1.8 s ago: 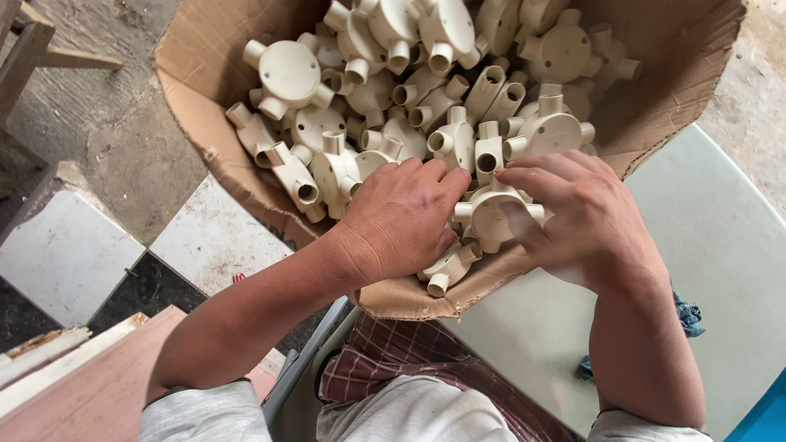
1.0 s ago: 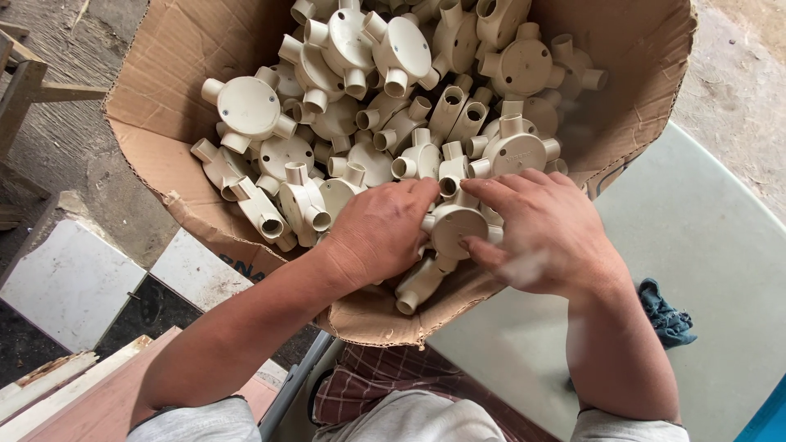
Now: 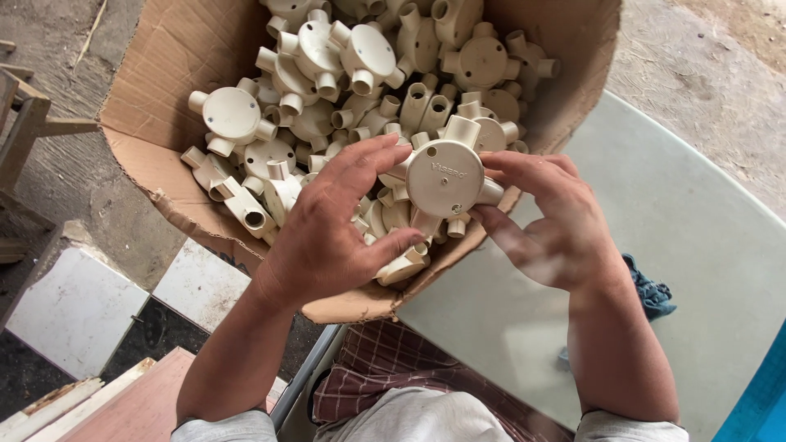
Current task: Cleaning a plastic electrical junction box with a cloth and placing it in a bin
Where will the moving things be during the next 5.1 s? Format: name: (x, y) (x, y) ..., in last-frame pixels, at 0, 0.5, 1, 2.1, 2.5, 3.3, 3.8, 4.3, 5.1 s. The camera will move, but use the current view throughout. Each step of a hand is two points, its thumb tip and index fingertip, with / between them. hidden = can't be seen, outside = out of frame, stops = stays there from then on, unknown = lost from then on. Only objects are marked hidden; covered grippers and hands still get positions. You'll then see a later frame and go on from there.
cream four-way plastic junction box: (445, 178) (606, 263) (686, 310) (636, 278) (631, 271) stops
blue cleaning cloth: (648, 293) (648, 293) (648, 293) (689, 302) (646, 290) (664, 281) (637, 283) (661, 275) (657, 275)
left hand: (424, 239)/(403, 149) (571, 357)/(597, 249) (636, 351)/(700, 271) (603, 310)/(664, 254) (590, 293)/(660, 248) (610, 305)/(662, 248) (605, 293)/(660, 250) (609, 305)/(660, 248) (612, 299)/(658, 239)
right hand: (478, 214)/(481, 161) (605, 291)/(643, 250) (692, 341)/(723, 307) (693, 304)/(707, 292) (612, 297)/(632, 279) (652, 282)/(657, 271) (624, 288)/(626, 283) (652, 281)/(656, 280) (642, 281)/(652, 277)

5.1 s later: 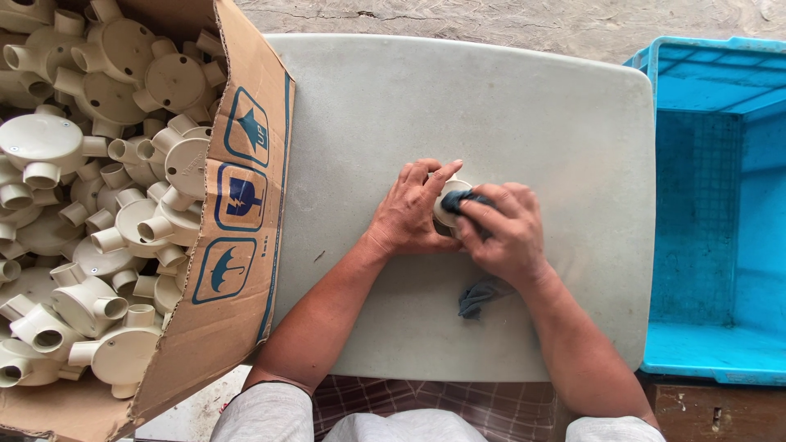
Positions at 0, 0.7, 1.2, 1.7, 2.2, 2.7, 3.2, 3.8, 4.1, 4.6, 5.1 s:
blue cleaning cloth: (462, 204) (470, 202) (451, 223) (461, 213) (471, 204) (464, 204) (450, 225) (463, 204) (463, 201) (475, 233) (473, 230)
left hand: (457, 244)/(459, 164) (451, 256)/(465, 182) (451, 243)/(467, 180) (459, 250)/(469, 184) (452, 245)/(463, 190) (447, 259)/(466, 186) (450, 248)/(467, 183) (452, 256)/(467, 173) stops
right hand: (457, 216)/(461, 208) (473, 210)/(472, 206) (448, 232)/(449, 231) (469, 218)/(459, 205) (482, 207)/(474, 197) (475, 209)/(469, 195) (451, 235)/(450, 203) (471, 213)/(469, 198) (470, 212)/(469, 198) (470, 227)/(470, 226) (459, 225)/(457, 215)

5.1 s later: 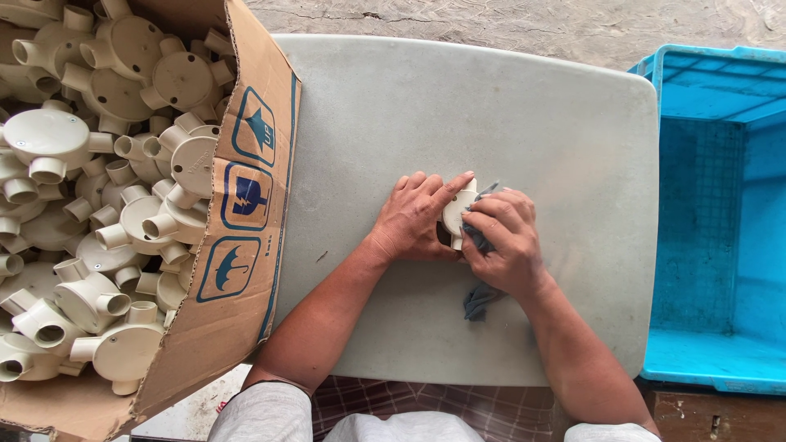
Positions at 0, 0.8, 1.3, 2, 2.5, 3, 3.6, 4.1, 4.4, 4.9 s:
blue cleaning cloth: (476, 233) (476, 217) (471, 226) (460, 234) (502, 209) (463, 217) (463, 218) (474, 217) (463, 229) (476, 220)
left hand: (457, 259)/(468, 175) (459, 250)/(463, 171) (452, 255)/(467, 175) (452, 249)/(466, 179) (464, 253)/(469, 178) (455, 249)/(467, 181) (450, 242)/(461, 182) (459, 245)/(464, 182) (446, 243)/(464, 182) (458, 246)/(465, 183)
right hand: (462, 228)/(461, 218) (461, 229)/(466, 199) (462, 239)/(465, 214) (448, 246)/(456, 220) (504, 212)/(506, 195) (447, 242)/(455, 212) (451, 237)/(453, 225) (464, 220)/(469, 218) (446, 240)/(456, 241) (464, 223)/(462, 211)

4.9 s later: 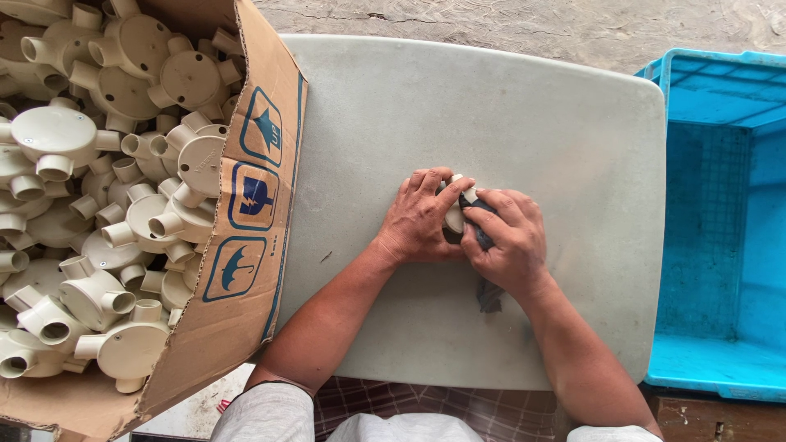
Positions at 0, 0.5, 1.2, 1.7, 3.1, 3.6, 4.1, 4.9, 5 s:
blue cleaning cloth: (480, 223) (507, 214) (475, 229) (490, 213) (493, 203) (491, 202) (490, 203) (470, 220) (467, 221)
right hand: (469, 226)/(467, 214) (496, 212)/(509, 196) (457, 237)/(457, 224) (481, 214)/(477, 204) (483, 214)/(479, 208) (481, 216)/(477, 208) (482, 216)/(478, 208) (458, 236)/(454, 227) (458, 238)/(454, 228)

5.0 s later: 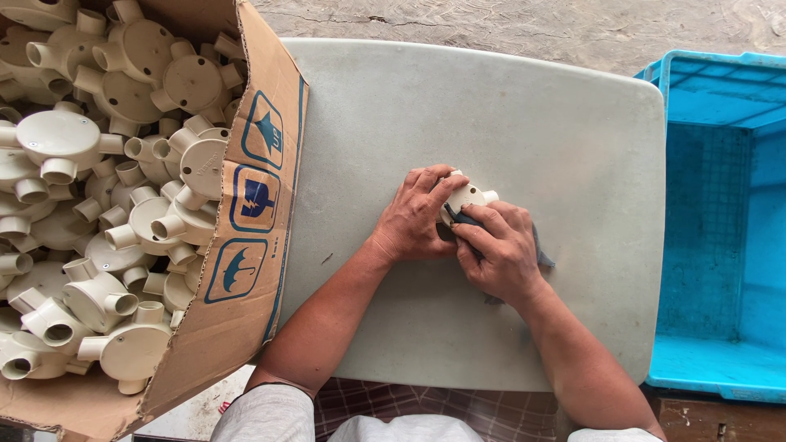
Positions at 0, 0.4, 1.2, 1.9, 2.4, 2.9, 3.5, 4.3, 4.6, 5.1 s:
blue cleaning cloth: (467, 222) (485, 219) (471, 226) (464, 227) (482, 213) (479, 217) (471, 236) (467, 232) (470, 237) (479, 220)
left hand: (455, 247)/(465, 185) (461, 248)/(463, 186) (456, 245)/(466, 186) (456, 245)/(466, 187) (450, 257)/(467, 184) (457, 263)/(463, 194) (455, 257)/(466, 197) (451, 251)/(468, 178) (451, 266)/(472, 183) (455, 258)/(457, 192)
right hand: (458, 239)/(453, 230) (478, 220)/(475, 207) (459, 236)/(456, 226) (457, 242)/(452, 232) (478, 222)/(475, 214) (475, 225)/(472, 219) (459, 238)/(461, 231) (457, 237)/(457, 232) (459, 239)/(460, 234) (465, 219)/(467, 214)

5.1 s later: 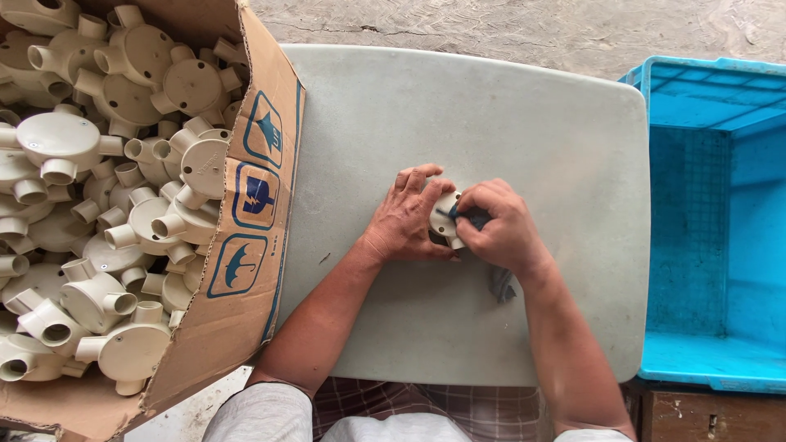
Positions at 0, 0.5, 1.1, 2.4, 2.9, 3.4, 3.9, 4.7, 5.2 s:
blue cleaning cloth: (473, 217) (469, 217) (468, 215) (461, 216) (515, 234) (526, 242) (451, 220) (457, 221) (446, 215)
left hand: (450, 256)/(450, 192) (455, 255)/(448, 193) (450, 252)/(447, 190) (447, 246)/(449, 188) (438, 239)/(445, 188) (441, 245)/(448, 187) (441, 237)/(450, 188) (446, 249)/(450, 188) (444, 241)/(448, 188)
right hand: (459, 216)/(461, 212) (461, 213)/(461, 212) (460, 213)/(460, 209) (447, 225)/(437, 210) (438, 231)/(429, 220) (448, 233)/(443, 229) (439, 222)/(443, 214) (453, 223)/(446, 215) (443, 229)/(438, 225)

